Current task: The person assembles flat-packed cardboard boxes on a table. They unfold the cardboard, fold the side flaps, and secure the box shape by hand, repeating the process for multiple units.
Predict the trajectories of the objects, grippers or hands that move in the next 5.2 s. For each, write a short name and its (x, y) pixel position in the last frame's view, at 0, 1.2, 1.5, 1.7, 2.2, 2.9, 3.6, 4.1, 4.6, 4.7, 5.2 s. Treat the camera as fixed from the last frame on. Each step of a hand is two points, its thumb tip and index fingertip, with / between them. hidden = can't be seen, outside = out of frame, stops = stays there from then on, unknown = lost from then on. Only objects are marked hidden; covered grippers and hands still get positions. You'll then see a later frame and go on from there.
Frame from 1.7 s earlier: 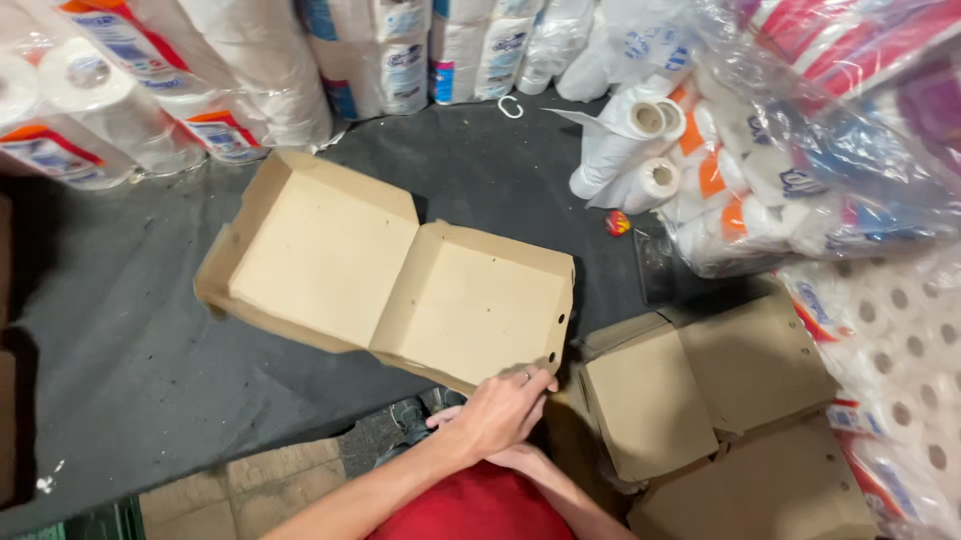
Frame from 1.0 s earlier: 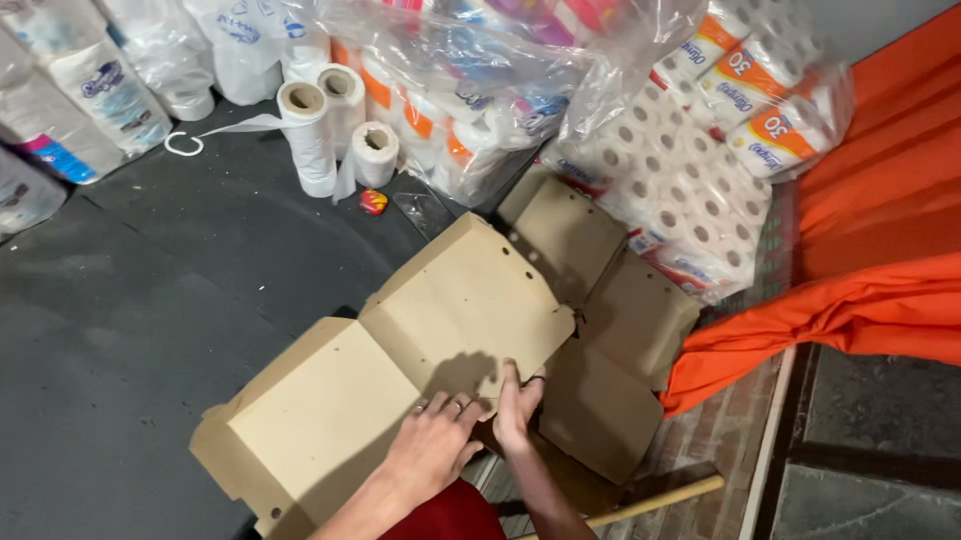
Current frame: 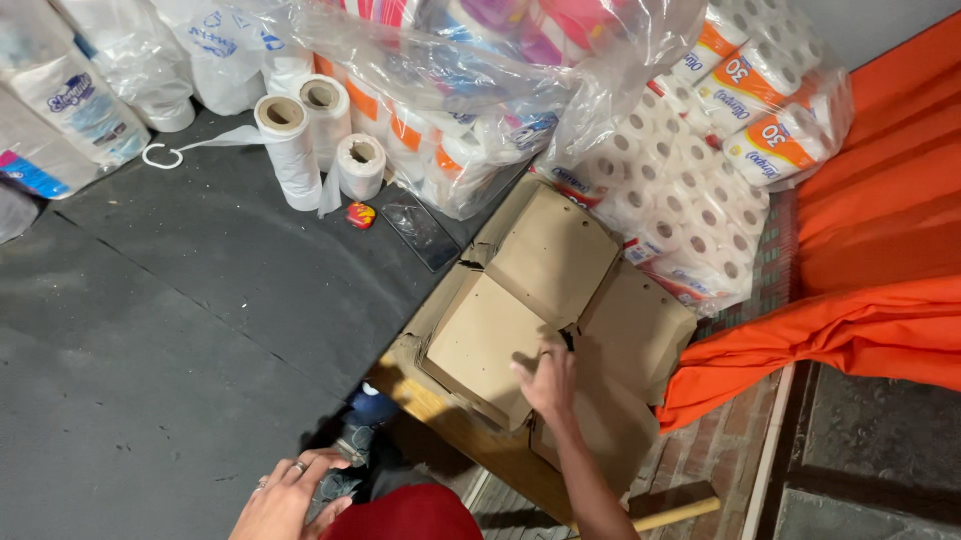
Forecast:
brown cardboard clamshell box: (521, 300) outside stops
brown cardboard clamshell box: hidden outside outside outside outside outside (78, 531) (15, 533) (70, 506) (75, 497) (103, 479)
left hand: (349, 493)/(346, 468) outside outside outside outside outside outside/(43, 484) (170, 533)/(78, 529) (239, 499)/(189, 491) (250, 491)/(197, 484) (231, 488)/(200, 481)
right hand: (520, 365)/(545, 341) (346, 463)/(346, 461) (323, 475)/(323, 475) (281, 521)/(280, 520) outside/(242, 523) (255, 483)/(275, 455) (265, 414)/(230, 388) (242, 395)/(195, 396) (225, 486)/(234, 477) (225, 487)/(235, 476) (234, 482)/(238, 476)

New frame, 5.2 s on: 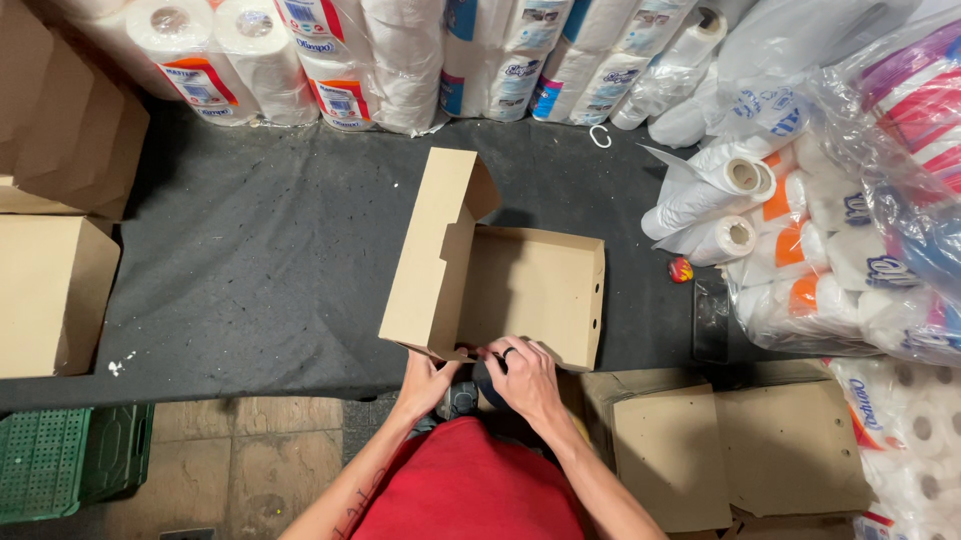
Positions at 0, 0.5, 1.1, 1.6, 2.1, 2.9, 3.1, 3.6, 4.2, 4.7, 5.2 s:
brown cardboard clamshell box: (473, 285) (467, 282) (516, 265) (507, 259) (507, 261) (519, 241) (503, 243) (510, 256) (478, 253) stops
left hand: (462, 353)/(446, 330) (454, 345)/(434, 323) (424, 377)/(419, 358) (418, 383)/(401, 340) (389, 365)/(389, 330) (510, 336)/(499, 319) (525, 339)/(512, 330) (496, 322)/(500, 316) (425, 309)/(418, 304) (422, 310)/(418, 312) (407, 311)/(403, 303)
right hand: (485, 354)/(492, 353) (496, 352)/(499, 353) (568, 323)/(555, 340) (421, 333)/(431, 337) (437, 350)/(424, 341) (515, 374)/(534, 366) (542, 361)/(547, 359) (578, 375)/(582, 372) (458, 317)/(468, 314) (450, 316)/(455, 316) (454, 355)/(455, 347)

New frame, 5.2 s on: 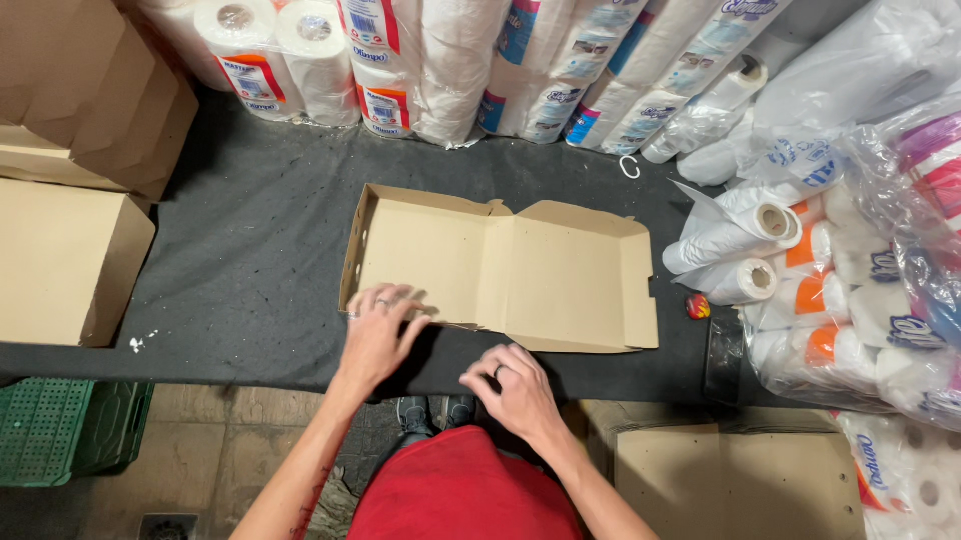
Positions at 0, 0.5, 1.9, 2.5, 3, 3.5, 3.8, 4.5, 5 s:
brown cardboard clamshell box: (499, 273) (507, 272) (536, 211) (637, 222) (727, 369) (919, 457) (789, 486) (822, 505) (842, 510)
left hand: (428, 321)/(424, 312) (405, 392)/(382, 376) (407, 337)/(410, 331) (487, 389)/(499, 378) (684, 509)/(700, 493) (657, 520)/(671, 481) (614, 433)/(623, 393) (532, 416)/(539, 381) (524, 406)/(526, 378)
right hand: (470, 370)/(472, 362) (591, 311)/(593, 338) (538, 350)/(539, 349) (494, 443)/(493, 437) (536, 491)/(517, 470) (684, 516)/outside outside outside outside

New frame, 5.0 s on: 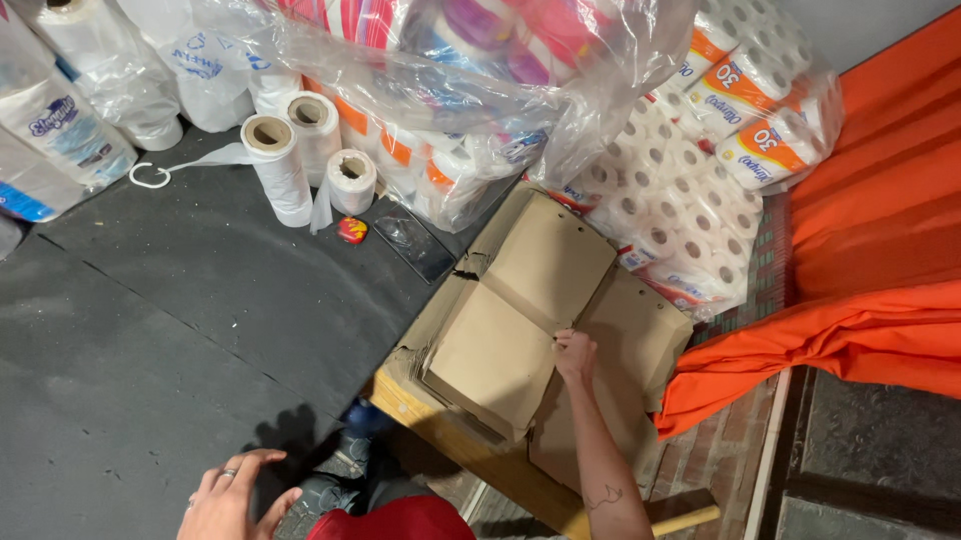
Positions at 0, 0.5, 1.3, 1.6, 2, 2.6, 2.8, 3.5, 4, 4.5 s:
brown cardboard clamshell box: (520, 307) (495, 323) outside stops
brown cardboard clamshell box: hidden hidden outside outside outside outside outside (17, 539) (58, 519) outside
left hand: (298, 487)/(279, 459) (275, 519)/(258, 490) outside outside outside outside outside (212, 537)/(126, 534) (214, 511)/(170, 504) outside
right hand: (562, 349)/(557, 339) (462, 395)/(474, 339) (331, 462)/(327, 463) (293, 507)/(290, 508) outside (230, 485)/(223, 472) (237, 476)/(236, 456) (169, 514)/(163, 472) (205, 510)/(215, 505) (221, 492)/(200, 485)

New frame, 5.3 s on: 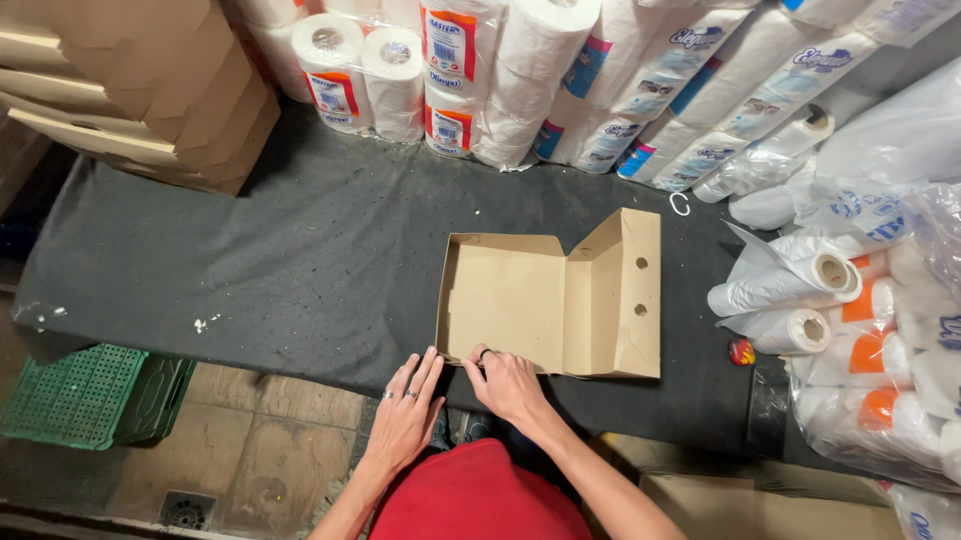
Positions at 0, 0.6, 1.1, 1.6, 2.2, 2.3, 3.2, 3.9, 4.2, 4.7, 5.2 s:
brown cardboard clamshell box: (565, 305) (565, 309) (567, 293) (532, 274) (522, 282) (518, 285) (512, 297) (516, 294) (521, 294) (538, 276) (550, 291)
left hand: (441, 397)/(439, 359) (416, 369)/(427, 348) (485, 326)/(495, 323) (531, 367)/(527, 359) (514, 358)/(512, 353) (478, 351)/(499, 316) (452, 343)/(449, 344) (441, 344)/(439, 343) (377, 342)/(374, 328) (463, 434)/(473, 393) (437, 431)/(461, 414)
right hand: (463, 365)/(473, 367) (474, 375)/(469, 354) (601, 384)/(598, 388) (552, 406)/(563, 407) (591, 415)/(598, 416) (616, 417)/(620, 421) (484, 356)/(493, 355) (503, 373)/(508, 371) (589, 369)/(573, 384) (628, 301)/(643, 291) (634, 335)/(656, 335)

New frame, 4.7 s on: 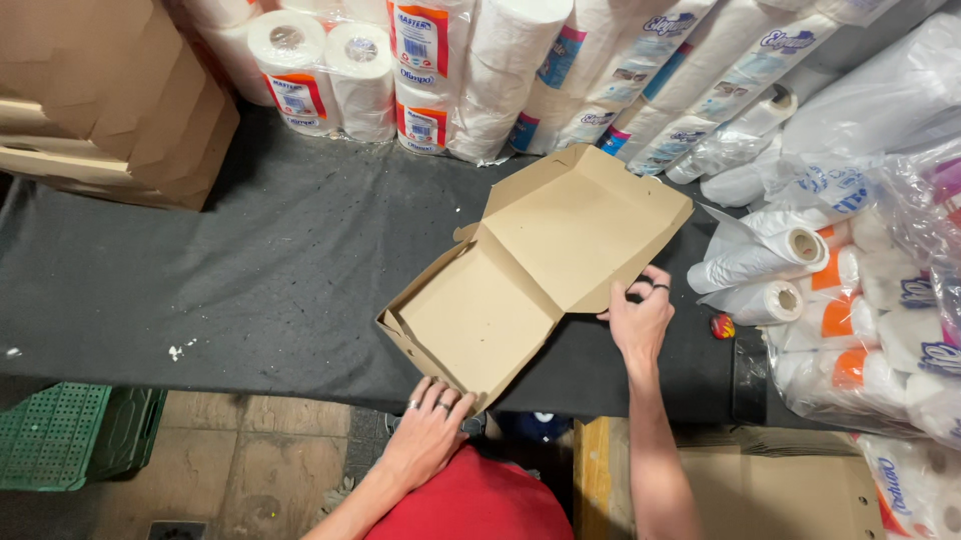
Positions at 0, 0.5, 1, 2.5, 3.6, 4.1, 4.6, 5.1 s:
brown cardboard clamshell box: (526, 270) (539, 284) (525, 238) (560, 324) (753, 524) (737, 515) (759, 513) (769, 516)
left hand: (464, 435)/(471, 393) (437, 435)/(460, 415) (471, 397)/(504, 368) (621, 487)/(621, 494) (582, 496)/(594, 483) (547, 479)/(547, 465) (533, 466)/(534, 445) (542, 474)/(540, 455)
right hand: (617, 288)/(630, 276) (625, 321)/(647, 320) (581, 300)/(595, 276) (484, 523)/(488, 511) outside outside outside (655, 506)/(687, 497)

